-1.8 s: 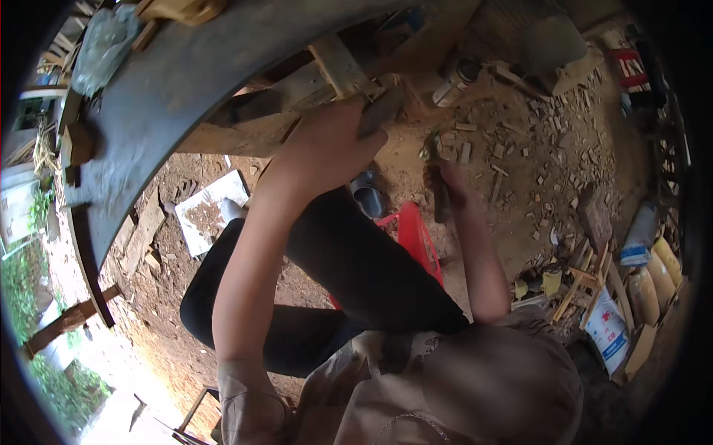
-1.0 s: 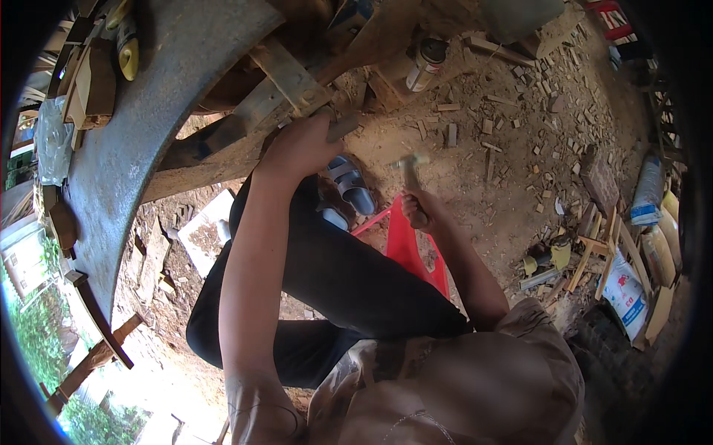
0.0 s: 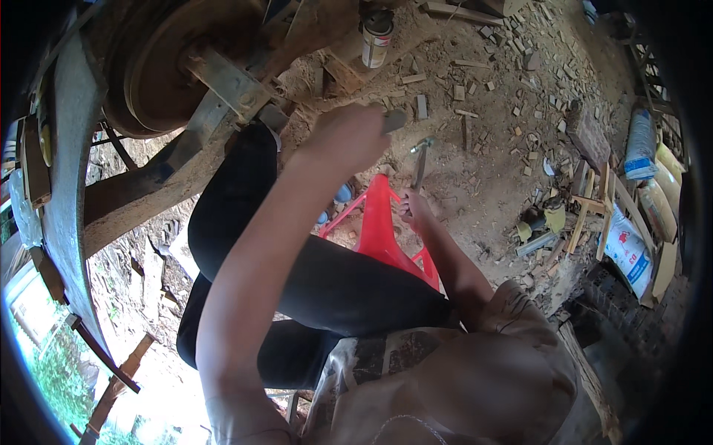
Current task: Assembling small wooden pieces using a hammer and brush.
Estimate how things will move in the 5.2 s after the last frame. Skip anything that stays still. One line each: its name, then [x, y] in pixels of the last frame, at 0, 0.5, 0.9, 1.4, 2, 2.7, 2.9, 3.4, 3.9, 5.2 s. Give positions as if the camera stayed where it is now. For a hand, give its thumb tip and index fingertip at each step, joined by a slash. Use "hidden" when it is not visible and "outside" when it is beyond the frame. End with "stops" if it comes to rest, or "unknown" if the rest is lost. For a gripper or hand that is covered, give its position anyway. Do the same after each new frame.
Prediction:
claw hammer with wooden handle: [419, 176] [432, 145] [516, 111] [416, 143] [398, 173] [406, 149] [409, 149] [396, 165] [395, 157] [410, 140]
left hand: [388, 140]/[369, 120] [360, 157]/[339, 136] [381, 160]/[369, 144] [369, 160]/[356, 152] [383, 155]/[371, 142] [378, 153]/[366, 138] stops
right hand: [405, 188]/[409, 196] [420, 162]/[424, 172] [461, 115]/[463, 121] [414, 169]/[418, 177] [405, 193]/[408, 197] [407, 163]/[407, 164] [410, 165]/[411, 164] [402, 175]/[402, 178] [407, 152]/[402, 156] [429, 128]/[427, 135]

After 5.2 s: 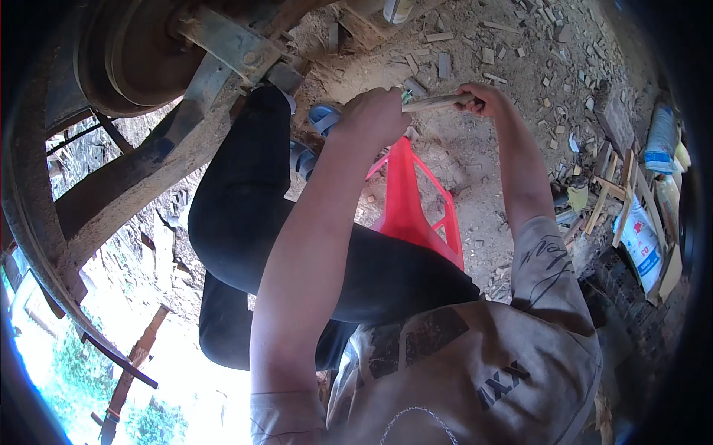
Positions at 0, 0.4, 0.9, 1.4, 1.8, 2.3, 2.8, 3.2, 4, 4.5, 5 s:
claw hammer with wooden handle: [437, 102] [437, 97] [442, 78] [433, 97] [431, 86] [433, 78] [436, 75] [430, 72] [423, 97] [420, 112] [445, 124]
right hand: [458, 91]/[456, 99] [461, 84]/[460, 91] [466, 68]/[465, 76] [454, 86]/[455, 92] [452, 73]/[452, 79] [457, 64]/[456, 71] [462, 53]/[471, 70] [457, 47]/[463, 67] [442, 102]/[437, 110] [427, 117]/[424, 126] [456, 136]/[466, 133]

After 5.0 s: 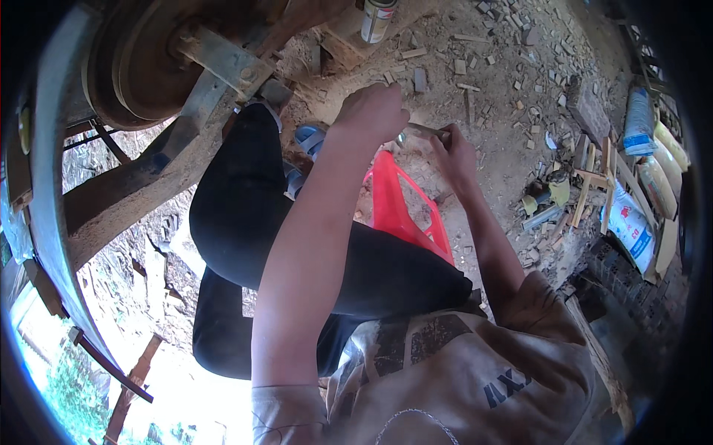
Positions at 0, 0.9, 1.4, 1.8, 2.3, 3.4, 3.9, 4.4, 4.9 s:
claw hammer with wooden handle: [423, 131] [555, 127] [541, 144] hidden hidden [23, 234] [80, 138] stops
small dark wooden block: hidden hidden hidden [221, 84] [163, 260] [165, 251] [162, 261] [164, 253] [158, 260]
left hand: [405, 113]/[392, 95] [431, 111]/[431, 71] [412, 75]/[408, 56] [250, 112]/[212, 70] [173, 255]/[161, 240] [170, 248]/[167, 239] [168, 254]/[164, 242] [170, 246]/[166, 237] [162, 265]/[154, 246]
right hand: [434, 140]/[443, 137] [665, 172]/[650, 136] [592, 115]/[599, 103] unknown

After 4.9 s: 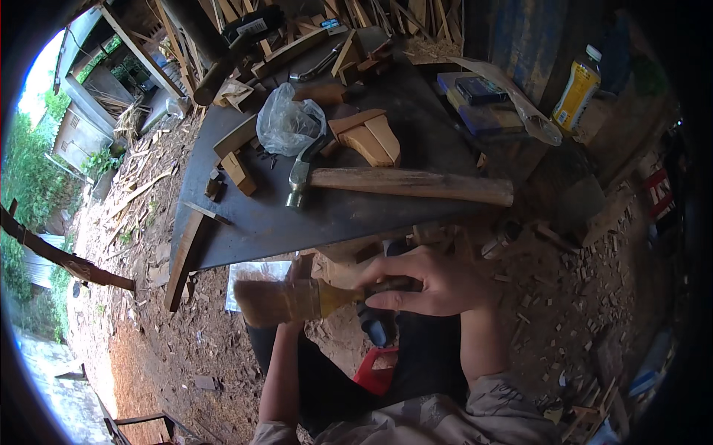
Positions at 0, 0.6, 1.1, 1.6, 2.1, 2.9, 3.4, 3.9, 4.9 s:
small dark wooden block: [303, 267] [301, 276] [300, 283] [297, 283] [300, 282] [294, 280] [293, 281] [295, 280] [288, 281]
paintbrush with yellow and black handle: [334, 297] [343, 286] [342, 285] [342, 277] [346, 273] [342, 279] [342, 278] [343, 275] [338, 279]
left hand: [308, 272]/[305, 258] [306, 276]/[312, 261] [311, 291]/[304, 268] [310, 286]/[300, 267] [303, 276]/[306, 268] [292, 268]/[305, 267] [292, 267]/[307, 270] [293, 265]/[307, 267] [288, 273]/[293, 263]
right hand: [375, 308]/[361, 289] [362, 289]/[360, 280] [358, 285]/[360, 277] [358, 280]/[361, 273] [359, 276]/[367, 272] [356, 282]/[363, 273] [356, 282]/[362, 272] [357, 277]/[367, 272] [354, 283]/[361, 274]

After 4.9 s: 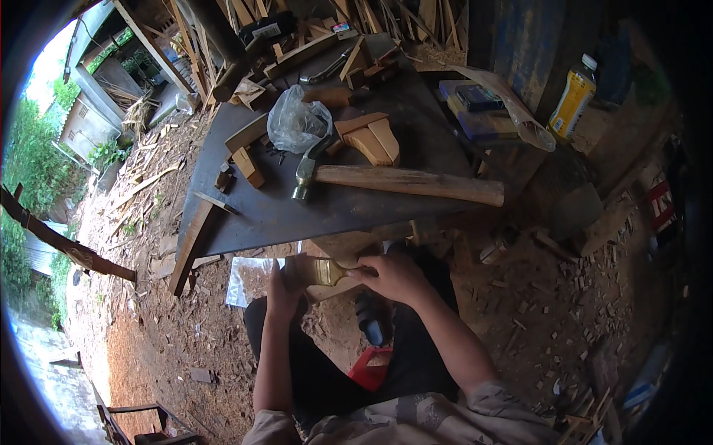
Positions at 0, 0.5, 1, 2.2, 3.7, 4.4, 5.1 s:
left hand: [290, 266]/[295, 257] [303, 272]/[305, 256] [309, 275]/[305, 255] [287, 261]/[302, 267] [288, 259]/[304, 267] [289, 260]/[304, 265] [292, 264]/[303, 261]

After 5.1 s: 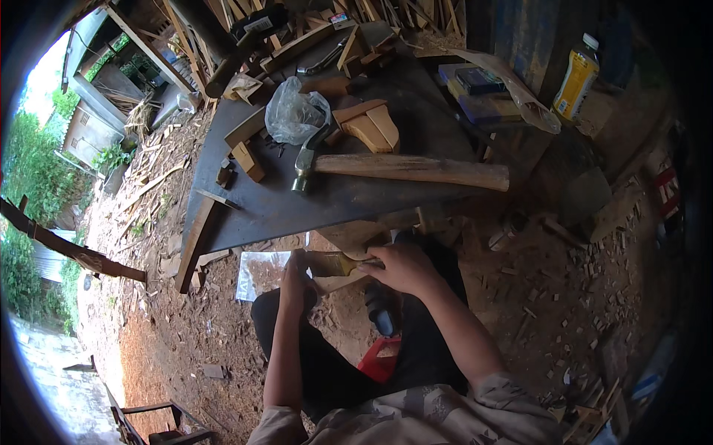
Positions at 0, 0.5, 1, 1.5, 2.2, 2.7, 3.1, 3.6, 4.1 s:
claw hammer with wooden handle: [392, 168] [392, 168] [392, 168] [367, 158] [349, 148] [303, 184] [310, 187] [310, 189] [303, 186]
small dark wooden block: [300, 265] [299, 281] [258, 276] [268, 219] [274, 228] stops
paintbrush with yellow and black handle: [346, 265] [348, 255] [317, 149] [306, 141] stops
left hand: [298, 257]/[309, 253] [307, 298]/[308, 274] [261, 292]/[252, 258] [273, 233]/[260, 211] [283, 239]/[259, 222] stops
right hand: [363, 268]/[374, 260] [368, 270]/[376, 257] [332, 186]/[341, 167] [343, 169]/[353, 141] [318, 166]/[332, 138] [290, 208]/[271, 183] [297, 207]/[276, 184] [297, 209]/[275, 187] [286, 204]/[267, 180]

